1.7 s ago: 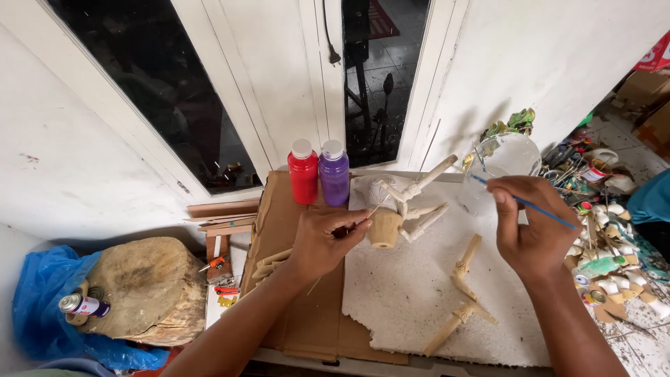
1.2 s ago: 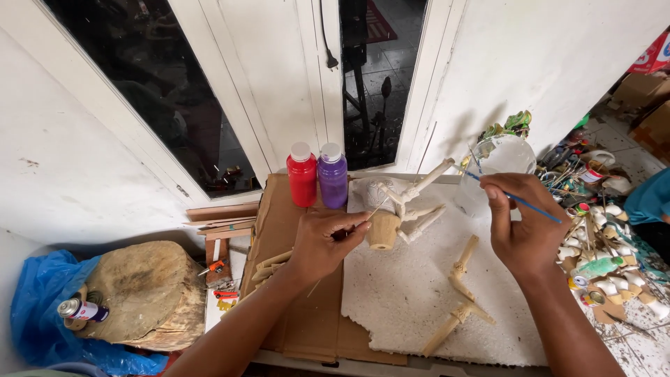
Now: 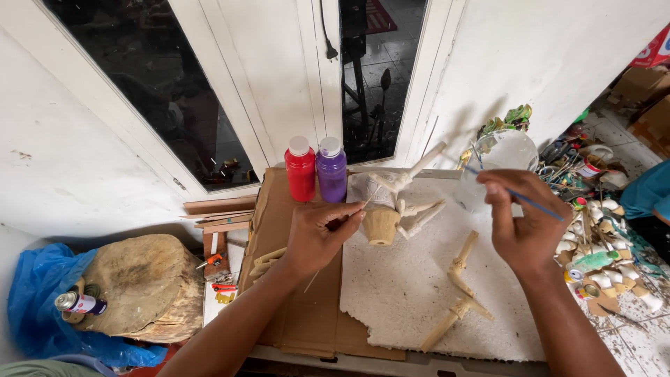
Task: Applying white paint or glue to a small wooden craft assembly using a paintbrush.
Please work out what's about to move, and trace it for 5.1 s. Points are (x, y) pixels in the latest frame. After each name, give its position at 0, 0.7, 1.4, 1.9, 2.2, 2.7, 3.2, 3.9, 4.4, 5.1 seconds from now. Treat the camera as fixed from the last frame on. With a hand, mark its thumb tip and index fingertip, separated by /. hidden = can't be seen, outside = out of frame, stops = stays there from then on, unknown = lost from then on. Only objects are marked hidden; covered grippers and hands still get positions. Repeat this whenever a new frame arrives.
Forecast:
blue-handled paintbrush: (506, 188) (503, 181) (480, 201) (475, 203) (479, 194) (472, 193) (472, 198) (499, 177) (504, 183) (491, 183)
left hand: (361, 216)/(364, 203) (361, 215)/(364, 202) (361, 215)/(365, 204) (363, 216)/(366, 204) (366, 219)/(371, 208) (368, 221)/(375, 215) (369, 222)/(376, 215) (369, 226)/(377, 218) stops
right hand: (492, 180)/(481, 177) (498, 176)/(489, 167) (467, 195)/(457, 195) (464, 199)/(452, 195) (470, 191)/(459, 183) (463, 194)/(455, 184) (461, 195)/(452, 189) (495, 178)/(485, 168) (498, 181)/(487, 173) (486, 182)/(475, 174)

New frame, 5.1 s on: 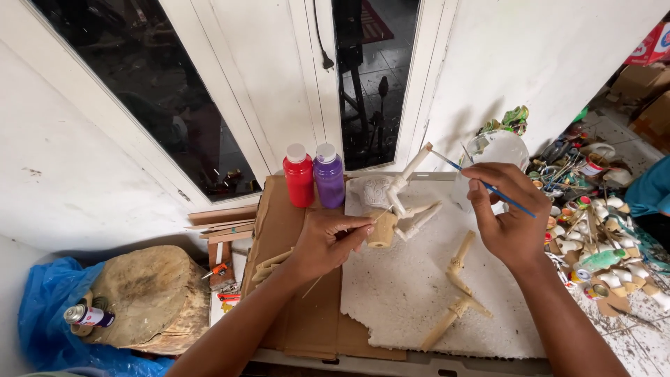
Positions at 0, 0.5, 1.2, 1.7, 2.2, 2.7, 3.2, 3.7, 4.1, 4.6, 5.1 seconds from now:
blue-handled paintbrush: (482, 182) (487, 184) (480, 181) (481, 184) (490, 186) (477, 189) (467, 200) (467, 202) (455, 212) (455, 223) (444, 218)
right hand: (477, 181)/(465, 174) (482, 181)/(470, 176) (475, 178)/(465, 171) (475, 181)/(465, 173) (485, 178)/(473, 175) (473, 184)/(459, 180) (458, 196)/(449, 191) (458, 200)/(448, 196) (447, 210)/(436, 204) (447, 218)/(431, 217) (436, 218)/(425, 212)

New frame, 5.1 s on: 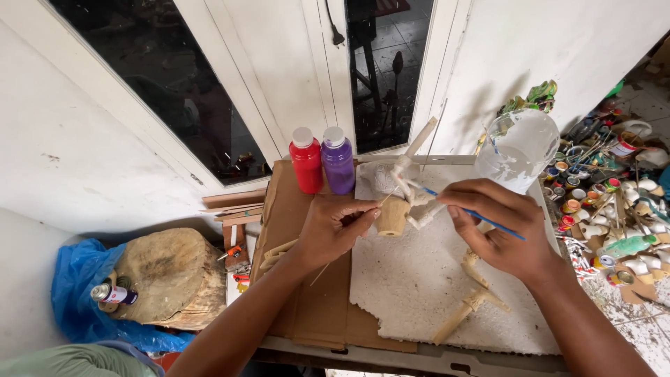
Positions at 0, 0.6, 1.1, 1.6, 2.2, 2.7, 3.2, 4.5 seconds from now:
blue-handled paintbrush: (463, 208) (468, 209) (471, 221) (446, 229) (454, 226) (459, 213) (472, 207) (468, 208)
right hand: (453, 208)/(441, 202) (457, 206)/(443, 202) (458, 216)/(444, 214) (432, 228)/(422, 212) (440, 222)/(435, 214) (446, 212)/(435, 201) (462, 205)/(446, 196) (457, 206)/(444, 196)

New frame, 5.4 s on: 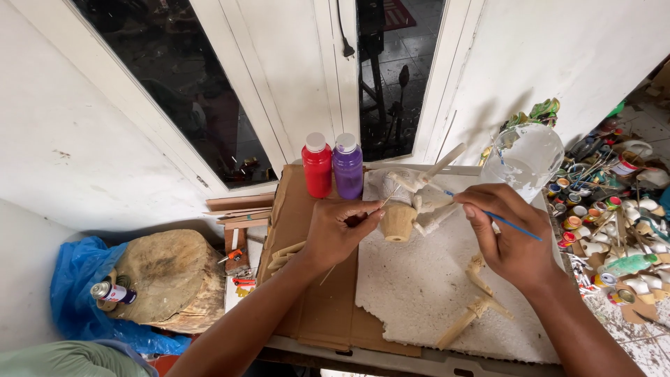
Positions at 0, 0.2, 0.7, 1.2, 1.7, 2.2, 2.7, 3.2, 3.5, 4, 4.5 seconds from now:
blue-handled paintbrush: (483, 210) (483, 208) (479, 207) (476, 215) (459, 218) (475, 220) (472, 220) (470, 219) (483, 218) stops
wooden limb assembly on a thin stick: (419, 181) (421, 180) (420, 181) (421, 183) (425, 188) stops
left hand: (381, 213)/(382, 202) (381, 214)/(383, 201) (380, 213)/(382, 200) (380, 214)/(382, 201) (384, 215)/(386, 205) (385, 221)/(388, 210) (384, 221)/(389, 209) (385, 223)/(389, 213) (383, 223)/(389, 213) (386, 223)/(389, 215) (385, 222)/(391, 208)
right hand: (472, 207)/(458, 199) (474, 203)/(462, 193) (469, 204)/(458, 193) (465, 213)/(453, 205) (450, 219)/(440, 206) (461, 217)/(450, 209) (462, 218)/(448, 208) (458, 219)/(447, 207) (471, 214)/(458, 204) stops

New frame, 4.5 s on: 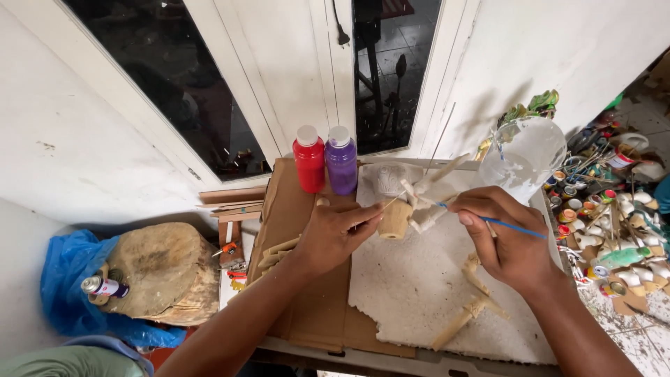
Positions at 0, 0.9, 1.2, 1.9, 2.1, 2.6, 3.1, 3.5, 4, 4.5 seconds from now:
blue-handled paintbrush: (482, 218) (480, 215) (468, 214) (466, 219) (483, 217) (487, 211) (481, 212) (468, 213) (468, 215) (459, 212)
wooden limb assembly on a thin stick: (422, 186) (423, 186) (424, 186) (419, 182) (413, 172) stops
left hand: (378, 219)/(385, 205) (377, 214)/(384, 204) (377, 214)/(384, 205) (378, 216)/(383, 206) (378, 216)/(383, 204) (378, 217)/(383, 208) (378, 216)/(383, 209) (375, 213)/(387, 208) (373, 213)/(382, 207) (370, 208)/(376, 201)
right hand: (467, 214)/(455, 207) (467, 211)/(455, 206) (459, 215)/(444, 201) (461, 219)/(442, 205) (470, 213)/(454, 204) (477, 208)/(458, 200) (469, 209)/(455, 199) (457, 202)/(442, 202) (457, 204)/(442, 205) (451, 205)/(435, 206)

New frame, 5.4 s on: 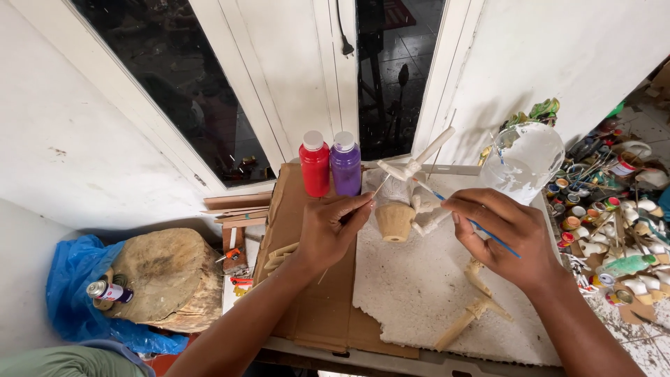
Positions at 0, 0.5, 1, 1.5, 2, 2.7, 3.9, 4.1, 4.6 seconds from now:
blue-handled paintbrush: (466, 218) (458, 218) (462, 219) (469, 218) (472, 217) (482, 204) (511, 181) (503, 188) (489, 197)
right hand: (460, 212)/(446, 209) (454, 212)/(440, 206) (456, 212)/(442, 210) (460, 213)/(450, 206) (462, 211)/(451, 205) (472, 194)/(462, 188) (506, 180)/(497, 165) (495, 182)/(486, 170) (478, 186)/(465, 180)

